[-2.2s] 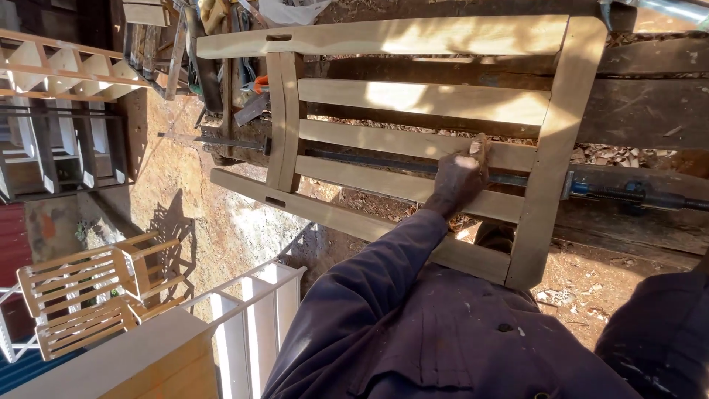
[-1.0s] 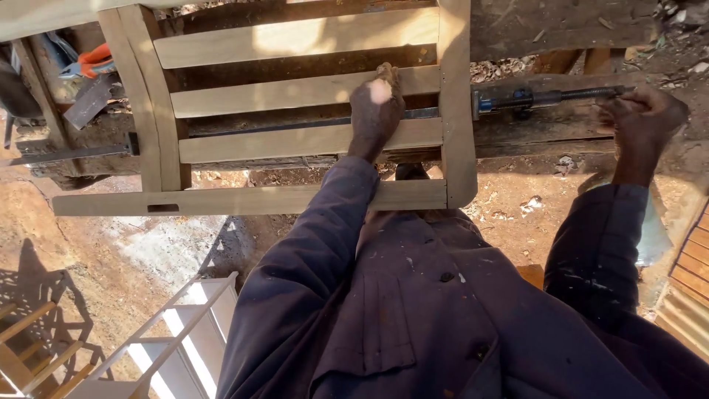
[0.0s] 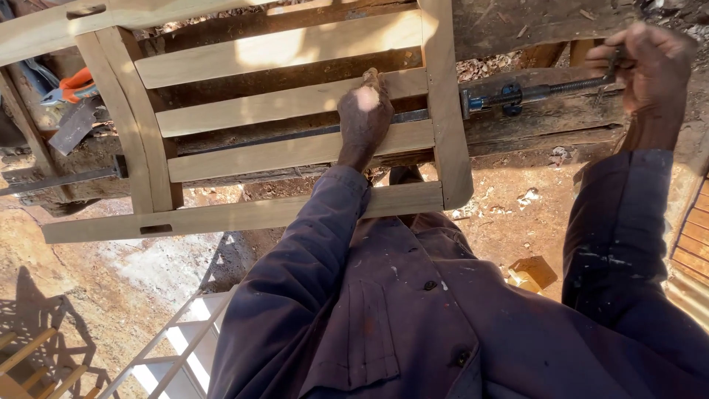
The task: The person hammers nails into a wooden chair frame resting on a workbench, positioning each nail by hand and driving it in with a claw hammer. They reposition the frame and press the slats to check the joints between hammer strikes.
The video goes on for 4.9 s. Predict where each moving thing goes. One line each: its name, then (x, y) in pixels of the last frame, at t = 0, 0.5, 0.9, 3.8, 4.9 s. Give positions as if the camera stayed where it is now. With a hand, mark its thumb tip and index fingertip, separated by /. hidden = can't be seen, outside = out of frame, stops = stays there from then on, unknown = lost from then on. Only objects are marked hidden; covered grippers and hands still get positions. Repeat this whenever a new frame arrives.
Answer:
slatted wooden chair frame: (277, 107) (274, 106) (273, 122) (244, 28) (250, 43)
long steel bar clamp with blue screw head: (510, 98) (323, 104) stops
left hand: (380, 79)/(376, 71) (378, 74)/(382, 85) (252, 184)/(290, 197) (67, 20)/(71, 56) (75, 26)/(65, 59)
right hand: (628, 36)/(609, 42) (498, 137)/(486, 154) (454, 139)/(477, 165) unknown

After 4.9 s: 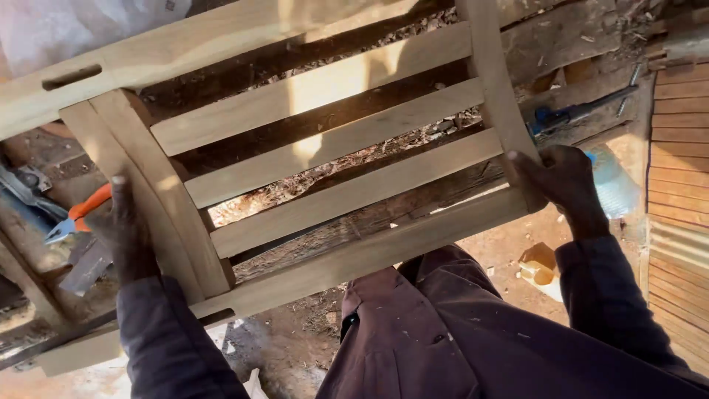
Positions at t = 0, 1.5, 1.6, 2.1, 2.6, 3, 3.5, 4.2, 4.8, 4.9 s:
slatted wooden chair frame: (321, 150) (344, 127) (337, 129) (336, 122) (339, 124) (342, 123) (345, 126) (356, 122) stops
long steel bar clamp with blue screw head: (545, 120) (545, 120) (545, 120) (545, 120) (545, 120) (545, 120) (555, 120) (553, 121) (577, 117) (573, 117)
left hand: (116, 172)/(108, 209) (112, 189)/(125, 205) (111, 175)/(130, 215) (116, 167)/(139, 197) (431, 182)/(415, 179) (442, 165)/(417, 185) (428, 169)/(416, 198) stops

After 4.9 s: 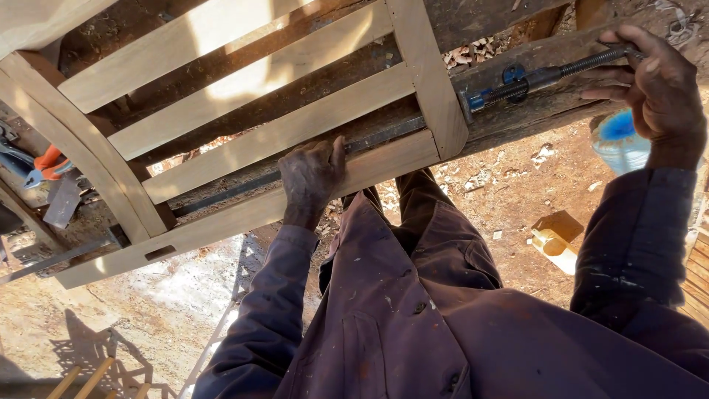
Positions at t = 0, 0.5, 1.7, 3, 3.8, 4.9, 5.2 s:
right hand: (642, 65)/(616, 31) (618, 46)/(621, 50) (605, 18)/(598, 41) (602, 1)/(578, 32) (582, 16)/(580, 32) (591, 50)/(603, 76) (590, 56)/(603, 78)

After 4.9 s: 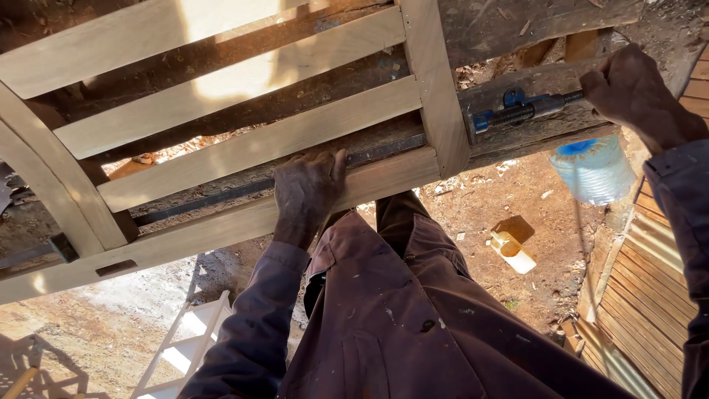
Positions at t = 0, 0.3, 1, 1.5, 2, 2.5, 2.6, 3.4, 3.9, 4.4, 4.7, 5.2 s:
long steel bar clamp with blue screw head: (515, 111) (517, 115) (523, 119) (509, 106) (532, 121) stops
claw hammer with green grip: hidden hidden hidden hidden hidden hidden hidden hidden hidden hidden (621, 186) (571, 233)
small steel nail: hidden hidden hidden hidden hidden hidden hidden (443, 228) (423, 173) (449, 158) (449, 167) (452, 173)
left hand: (345, 151)/(329, 180) (344, 151)/(333, 172) (342, 145)/(329, 167) (342, 157)/(325, 171) (314, 164)/(345, 176) (385, 232)/(409, 201) (387, 238)/(411, 205) (431, 227)/(437, 212) (429, 180)/(422, 170) (446, 161)/(448, 156) (444, 165)/(447, 162) (448, 167)/(451, 156)
right hand: (588, 81)/(598, 107) (584, 86)/(594, 108) (592, 90)/(604, 106) (580, 83)/(589, 106) (495, 216)/(488, 215) (387, 291)/(389, 279) (383, 299)/(385, 287) (446, 221)/(443, 220) unknown

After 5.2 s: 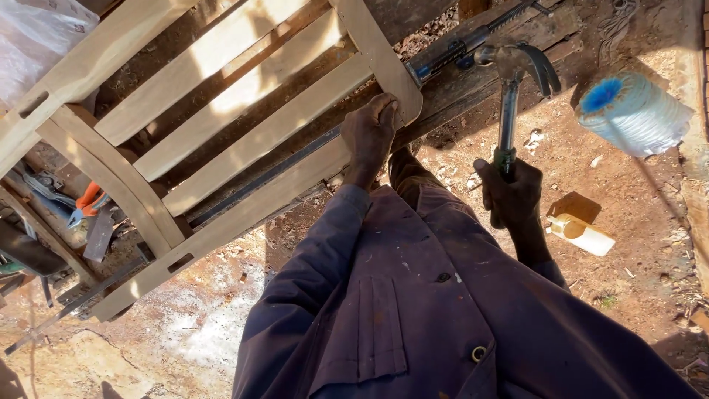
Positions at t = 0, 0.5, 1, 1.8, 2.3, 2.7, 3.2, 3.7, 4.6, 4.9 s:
claw hammer with green grip: (507, 116) (460, 111) (446, 119) (457, 110) (434, 131) (431, 125) (441, 112) (397, 111) (439, 108) (446, 114)
small steel nail: hidden hidden hidden hidden hidden hidden hidden hidden (403, 157) (416, 164)
left hand: (393, 102)/(394, 94) (399, 104)/(399, 97) (401, 105)/(401, 100) (377, 98)/(383, 93) (375, 97)/(382, 93) (376, 96)/(383, 93) (348, 94)/(372, 86) (375, 151)/(384, 114) (391, 155)/(400, 145) (411, 161)/(416, 160)
right hand: (480, 160)/(485, 192) (468, 154)/(468, 181) (458, 156)/(471, 177) (461, 151)/(464, 184) (440, 161)/(462, 177) (439, 154)/(462, 171) (436, 154)/(443, 178) (392, 148)/(392, 140) (410, 155)/(413, 152) (425, 162)/(427, 158)

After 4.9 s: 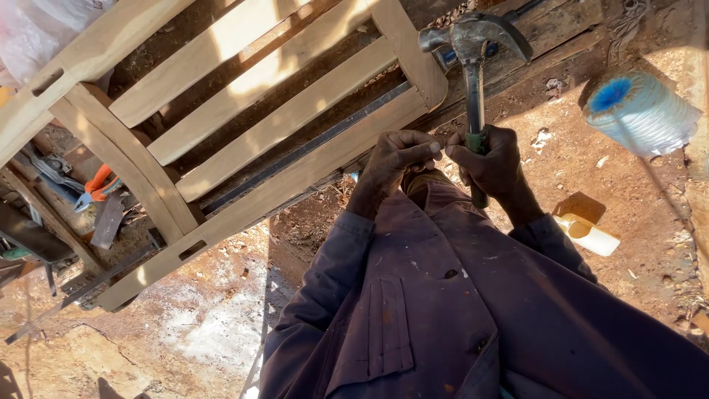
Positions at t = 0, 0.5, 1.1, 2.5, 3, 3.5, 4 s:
claw hammer with green grip: (474, 98) (470, 96) (466, 101) (502, 110) (499, 109) (476, 120) (471, 119)
small steel nail: (442, 149) (445, 153) (446, 151) (428, 87) (428, 90) (428, 90) hidden
left hand: (438, 145)/(443, 144) (446, 156)/(447, 153) (449, 154)/(449, 147) (423, 88)/(427, 85) stops
right hand: (450, 147)/(452, 144) (452, 149)/(452, 149) (454, 148)/(457, 151) (479, 144)/(493, 168) (477, 142)/(491, 170) (483, 145)/(503, 165) (476, 144)/(502, 168)

